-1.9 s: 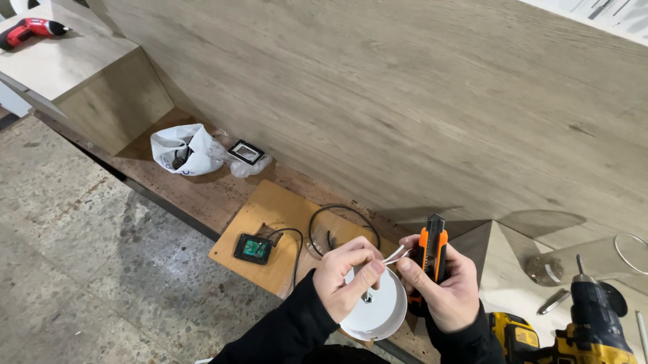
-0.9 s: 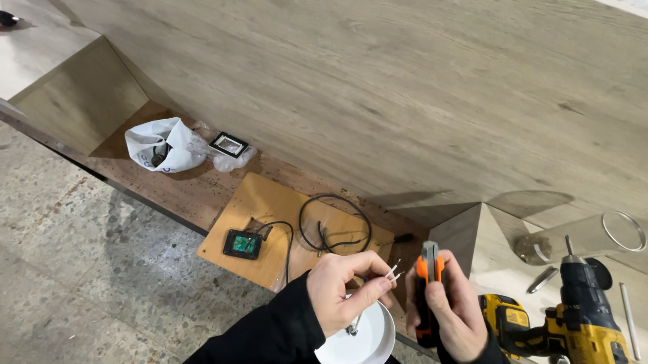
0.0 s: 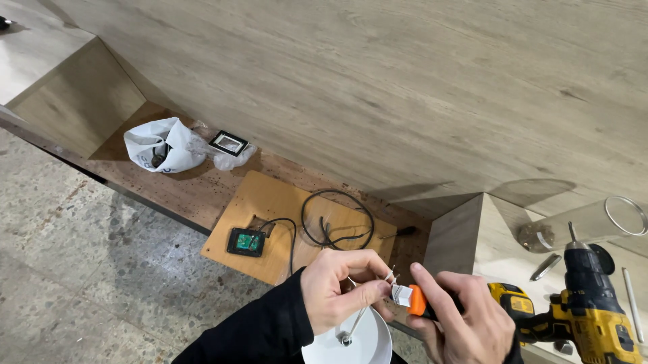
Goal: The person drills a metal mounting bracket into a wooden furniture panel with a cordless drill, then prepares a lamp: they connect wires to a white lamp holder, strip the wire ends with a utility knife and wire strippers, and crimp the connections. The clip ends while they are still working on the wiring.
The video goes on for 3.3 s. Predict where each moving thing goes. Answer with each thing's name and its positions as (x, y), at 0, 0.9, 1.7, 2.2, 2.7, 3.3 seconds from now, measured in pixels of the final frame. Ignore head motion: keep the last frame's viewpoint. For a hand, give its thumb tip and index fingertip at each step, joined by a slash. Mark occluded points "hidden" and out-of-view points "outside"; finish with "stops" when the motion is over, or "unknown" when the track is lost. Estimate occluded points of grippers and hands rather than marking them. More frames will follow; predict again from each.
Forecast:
white round lamp holder with wires: (347, 341) (354, 337) (357, 341) (365, 338) (368, 337) (368, 343)
orange and black utility knife: (433, 303) (442, 301) (502, 324) (458, 305) (461, 310) (463, 311)
left hand: (384, 286)/(389, 289) (393, 288)/(398, 289) (397, 296)/(397, 299) (404, 289)/(409, 286) (406, 292)/(413, 288) (410, 296)/(409, 284)
right hand: (402, 313)/(417, 266) (413, 310)/(426, 268) (467, 309)/(482, 276) (426, 316)/(442, 269) (431, 321)/(448, 274) (434, 325)/(450, 274)

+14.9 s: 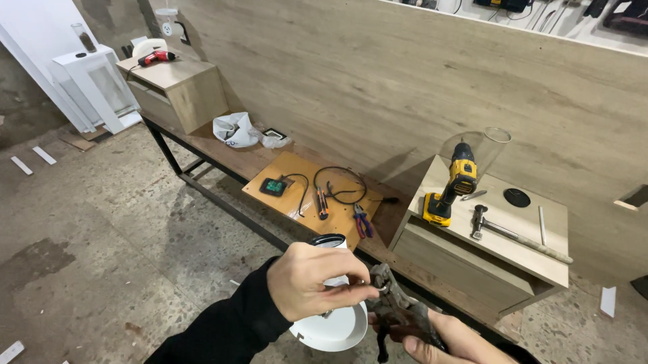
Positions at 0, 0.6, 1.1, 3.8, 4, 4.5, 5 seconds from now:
white round lamp holder with wires: (328, 317) (333, 315) (336, 320) outside outside outside (360, 289)
grey metal wire strippers: (403, 313) (406, 316) (406, 314) outside outside (407, 350) (431, 296)
left hand: (372, 294)/(361, 280) (376, 295)/(364, 279) (377, 296)/(362, 276) outside outside (361, 346)/(364, 341) (383, 268)/(385, 265)
right hand: (406, 340)/(386, 308) (411, 342)/(388, 308) (413, 346)/(401, 306) outside outside outside/(398, 357) (443, 319)/(438, 288)

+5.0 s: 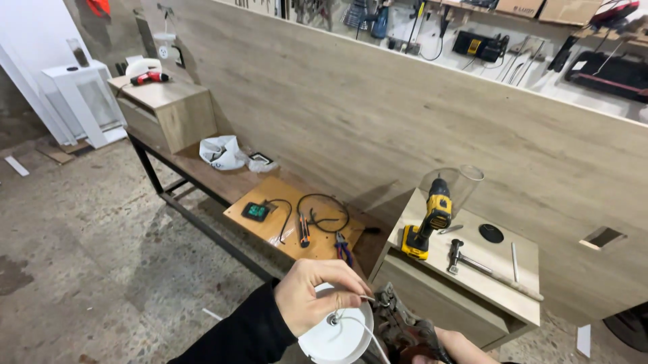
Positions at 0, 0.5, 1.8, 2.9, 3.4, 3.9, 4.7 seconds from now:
white round lamp holder with wires: (334, 324) (355, 326) (376, 320) (380, 316) stops
grey metal wire strippers: (408, 332) (419, 328) (437, 311) (438, 305) (438, 308) (438, 307) (439, 299)
left hand: (358, 303)/(360, 299) (375, 298)/(380, 295) (395, 296)/(399, 293) (398, 291)/(404, 286) stops
right hand: (419, 357)/(415, 324) (424, 356)/(401, 330) (451, 346)/(420, 304) (443, 331)/(427, 316) (449, 334)/(436, 299) (443, 335)/(432, 315) (441, 322)/(428, 294)

